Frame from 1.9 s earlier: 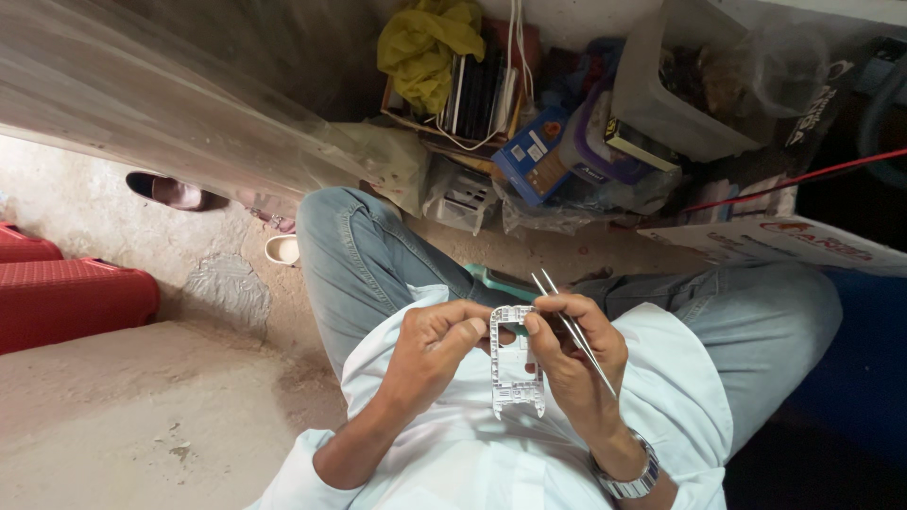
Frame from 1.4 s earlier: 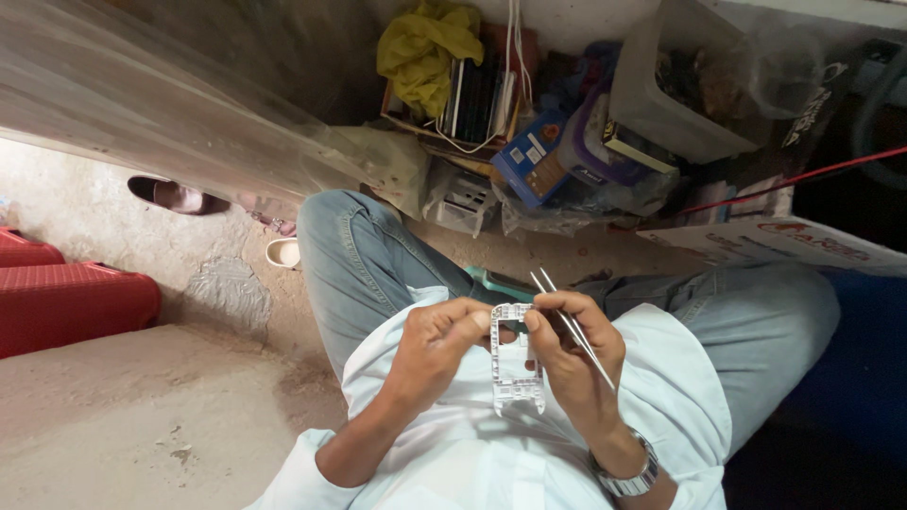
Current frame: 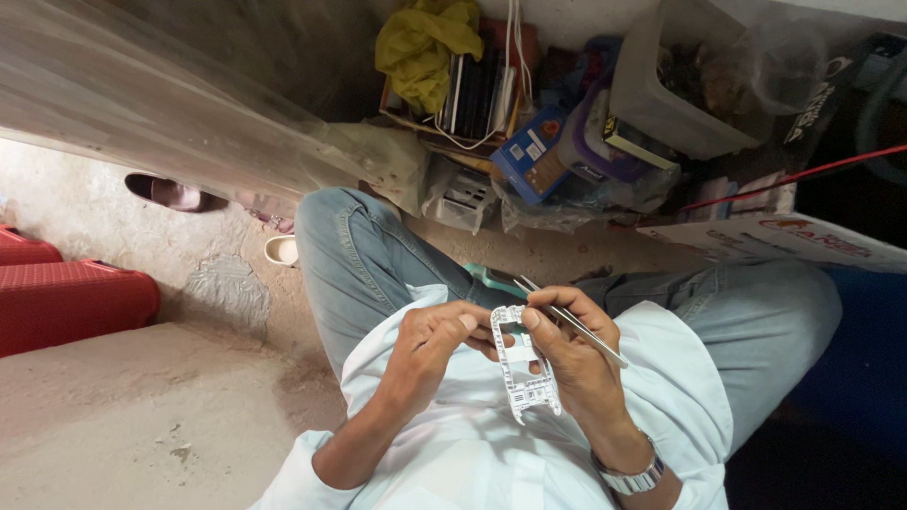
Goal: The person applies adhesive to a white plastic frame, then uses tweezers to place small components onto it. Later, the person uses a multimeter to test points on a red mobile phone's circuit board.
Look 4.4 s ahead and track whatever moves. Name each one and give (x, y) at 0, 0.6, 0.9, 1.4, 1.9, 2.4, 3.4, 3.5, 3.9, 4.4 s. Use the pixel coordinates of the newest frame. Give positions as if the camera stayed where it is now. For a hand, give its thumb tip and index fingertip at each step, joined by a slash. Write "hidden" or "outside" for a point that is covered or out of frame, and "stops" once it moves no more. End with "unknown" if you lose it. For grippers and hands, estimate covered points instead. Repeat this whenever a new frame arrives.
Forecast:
white plastic phone frame: (523, 363) (521, 365) (516, 364) (520, 337) (506, 276) (498, 299) (549, 365) (554, 362) (601, 321) (647, 262)
metal tweezers: (571, 322) (572, 325) (571, 328) (588, 317) (594, 310) (631, 323) (619, 406) (628, 401) (665, 368) (714, 331)
left hand: (466, 320)/(500, 326) (466, 323)/(498, 328) (466, 324)/(498, 327) (502, 323)/(508, 308) (479, 283)/(479, 264) (477, 311)/(474, 297) (509, 358)/(489, 347) (516, 358)/(494, 346) (557, 306)/(535, 299) (597, 241)/(576, 238)
right hand: (532, 314)/(532, 300) (532, 320)/(532, 303) (529, 322)/(532, 304) (552, 305)/(561, 283) (562, 302)/(561, 275) (605, 312)/(598, 281) (556, 444)/(577, 358) (565, 446)/(579, 358) (606, 410)/(618, 325) (629, 339)/(669, 277)

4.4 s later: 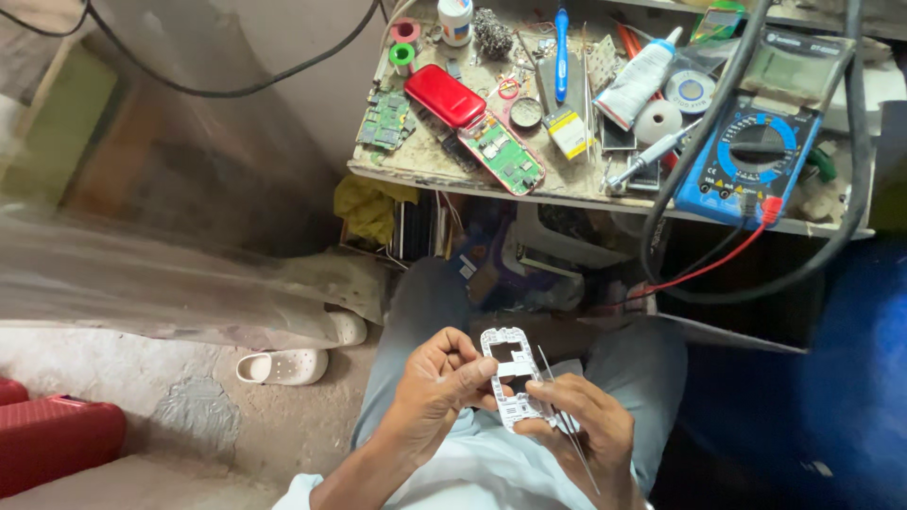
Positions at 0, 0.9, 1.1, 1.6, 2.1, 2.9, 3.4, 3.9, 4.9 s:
white plastic phone frame: (514, 375) (642, 79) (643, 75) (636, 69) stops
metal tweezers: (567, 421) (661, 150) (653, 150) (651, 242) (571, 314) (612, 239) (584, 268) (609, 348) (608, 344)
left hand: (485, 360)/(475, 357) (455, 324)/(449, 314) (447, 312)/(446, 304) (452, 306)/(454, 298) (460, 322)/(474, 322) (426, 354)/(426, 339) (425, 298)/(425, 278) (468, 167)/(498, 108) (456, 214)/(475, 181)
right hand: (514, 433)/(533, 384) (660, 134)/(649, 105) (657, 126)/(646, 99) (629, 193)/(634, 161) (557, 313)/(540, 323) (603, 254)/(622, 224) (579, 283)/(585, 262) (605, 354)/(612, 342) (603, 340)/(611, 330)

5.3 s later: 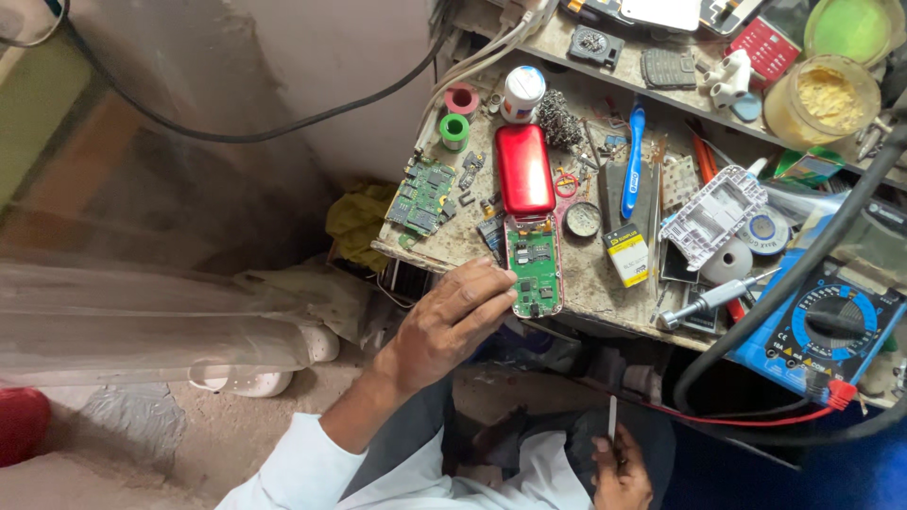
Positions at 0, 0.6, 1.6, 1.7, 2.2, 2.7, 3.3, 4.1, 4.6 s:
metal tweezers: (612, 432) (618, 425) (660, 372) (655, 367) (659, 358) (642, 350) (633, 348) stops
red flip phone with exposed circuit board: (530, 218) (533, 217) (532, 231) (531, 230) (498, 239) stops
left hand: (506, 313)/(512, 293) (511, 315)/(514, 295) (536, 322)/(552, 292) (538, 317)/(551, 297) (558, 320)/(553, 297) (536, 310)/(552, 298) stops
right hand: (598, 430)/(614, 414) (630, 423)/(618, 404) (642, 372)/(651, 346) (628, 362)/(641, 342) (626, 344)/(642, 330) (606, 337)/(624, 326) (594, 329)/(615, 323) stops

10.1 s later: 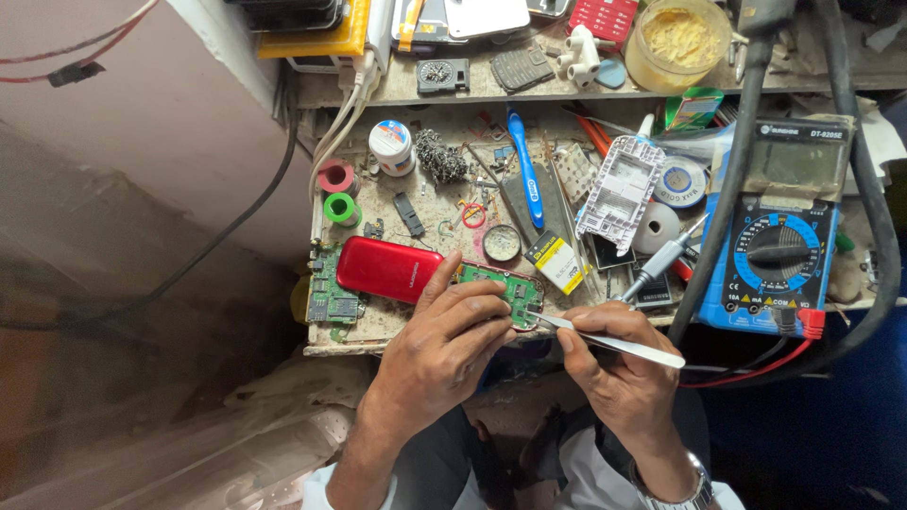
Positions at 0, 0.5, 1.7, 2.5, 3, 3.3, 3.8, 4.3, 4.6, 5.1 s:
metal tweezers: (607, 339) (609, 338) (596, 336) (592, 334) (593, 332) (594, 332) (596, 332) (693, 280) (675, 216) (639, 224)
left hand: (508, 337)/(510, 325) (506, 337)/(508, 324) (507, 344)/(505, 329) (510, 343)/(508, 328) (510, 343)/(505, 325) (511, 343)/(507, 325) (513, 342)/(506, 327) (492, 355)/(489, 342) (492, 469)/(492, 451) (465, 485)/(461, 472)
right hand: (559, 332)/(579, 321) (564, 330)/(581, 319) (555, 330)/(580, 316) (552, 329)/(577, 316) (554, 328)/(578, 315) (555, 327)/(579, 314) (558, 327)/(583, 314) (655, 279)/(649, 280) (651, 225)/(701, 172) (651, 194)/(674, 176)

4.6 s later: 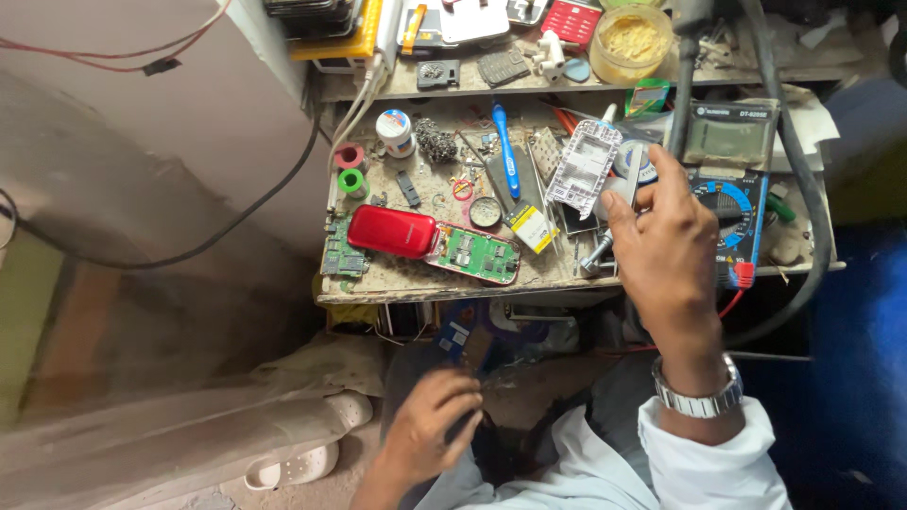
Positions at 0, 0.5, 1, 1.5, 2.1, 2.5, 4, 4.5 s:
metal tweezers: (628, 191) (598, 199) stops
red multimeter probe with lead: (727, 309) (727, 309) (727, 309) (629, 362) (566, 499) (529, 498) outside (586, 370)
black multimeter probe with lead: hidden hidden (698, 307) (666, 321) (594, 435) (552, 471) (542, 447) (435, 317)
left hand: (478, 417)/(478, 400) (458, 440)/(454, 429) (461, 436)/(460, 424) (461, 448)/(460, 437) (545, 455)/(548, 413) (516, 443)/(507, 438) (523, 440)/(514, 407) (429, 294)/(437, 278)
right hand: (608, 199)/(649, 154) (608, 173)/(626, 157) (607, 376)/(632, 351) (593, 319)/(599, 304) (625, 430)/(600, 424) outside/(669, 424) (513, 438)/(529, 416) (591, 293)/(602, 281)

